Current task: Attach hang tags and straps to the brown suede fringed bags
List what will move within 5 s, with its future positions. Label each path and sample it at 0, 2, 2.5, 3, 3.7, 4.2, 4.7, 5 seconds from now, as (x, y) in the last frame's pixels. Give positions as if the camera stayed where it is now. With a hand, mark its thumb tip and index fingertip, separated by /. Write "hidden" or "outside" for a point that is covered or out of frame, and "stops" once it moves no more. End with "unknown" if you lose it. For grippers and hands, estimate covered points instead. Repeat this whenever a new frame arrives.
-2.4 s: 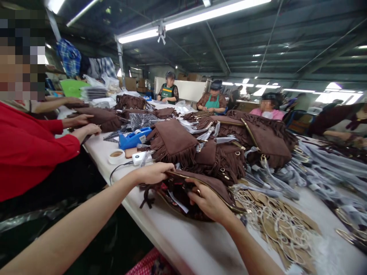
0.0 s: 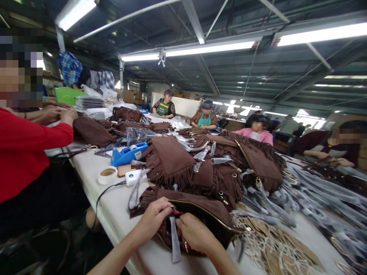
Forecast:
brown suede fringed bag: (192, 218) hidden hidden (187, 208) (184, 218) (189, 214) stops

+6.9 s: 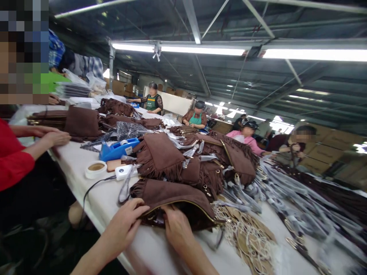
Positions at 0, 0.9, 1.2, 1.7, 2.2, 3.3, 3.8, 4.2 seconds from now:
brown suede fringed bag: (177, 204) (177, 204) (178, 204) (172, 207) (167, 204) (166, 214) (171, 210) (172, 210)
left hand: (137, 219)/(150, 210) (145, 207)/(156, 205) (140, 213)/(153, 204) (126, 205)/(141, 200) outside/(211, 259) (154, 226)/(153, 232) (121, 213)/(119, 220) (176, 238)/(186, 212)
right hand: (168, 219)/(157, 208) (163, 204)/(160, 212) (165, 208)/(162, 206) (204, 223)/(198, 223) (219, 251)/(210, 245) unknown

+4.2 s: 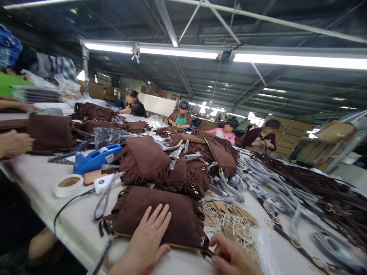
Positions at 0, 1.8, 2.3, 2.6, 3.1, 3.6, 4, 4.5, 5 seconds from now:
brown suede fringed bag: (159, 217) (158, 212) (158, 212) (158, 212) (158, 212) (158, 212) (158, 212) (159, 214) (162, 204)
brown hang tag with white string: hidden (260, 210) (260, 182) (269, 176) (198, 204) (149, 244) hidden hidden hidden
right hand: (216, 264)/(210, 255) (260, 205)/(261, 206) (269, 180)/(267, 183) (273, 174)/(278, 178) (201, 200)/(201, 199) (162, 235)/(159, 217) (131, 243)/(136, 259) (140, 233)/(144, 246) (159, 221)/(153, 233)

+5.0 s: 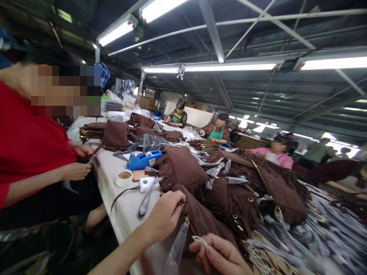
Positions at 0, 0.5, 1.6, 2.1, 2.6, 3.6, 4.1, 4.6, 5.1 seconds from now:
brown suede fringed bag: (206, 225) (201, 233) (197, 239) (198, 239) (199, 240) (200, 240) (199, 240) (202, 239) (205, 239)
brown hang tag with white string: hidden (188, 269) (177, 273) (175, 270) (174, 269) outside outside (171, 274) (172, 255)
left hand: (178, 208)/(183, 209) (153, 234)/(165, 233) (145, 232)/(147, 241) (144, 233)/(152, 232) (145, 235)/(150, 235) (142, 227)/(147, 232) (142, 226)/(143, 235) (145, 221)/(148, 229) (161, 207)/(165, 214)
right hand: (204, 245)/(194, 254) (175, 233)/(172, 245) (161, 235)/(155, 242) (158, 228)/(150, 233) (160, 230)/(154, 237) (158, 228)/(154, 234) (156, 231)/(152, 237) (158, 228)/(154, 234) (166, 218)/(162, 217)

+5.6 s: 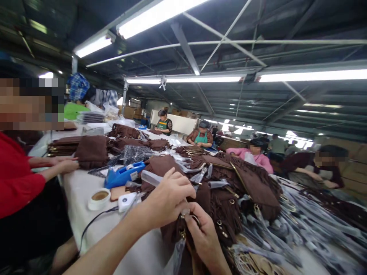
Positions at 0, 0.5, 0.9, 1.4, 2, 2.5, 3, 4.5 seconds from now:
brown suede fringed bag: (186, 237) (192, 235) (193, 236) (194, 233) (181, 235) (184, 243) (181, 244) (200, 267)
brown hang tag with white string: (197, 265) (205, 249) (207, 250) (206, 246) hidden hidden (202, 261) hidden
left hand: (186, 200)/(189, 209) (186, 210)/(194, 218) (190, 212)/(193, 216) (184, 200)/(182, 207) (184, 208)/(177, 229) (183, 212)/(171, 226) (170, 209)/(173, 215) (157, 219)/(155, 238)
right hand: (184, 212)/(181, 221) (192, 209)/(186, 214) (193, 207)/(187, 209) (192, 210)/(192, 213) (184, 218)/(180, 225) (181, 220)/(177, 223) (185, 223)/(185, 235) (157, 234)/(154, 245)

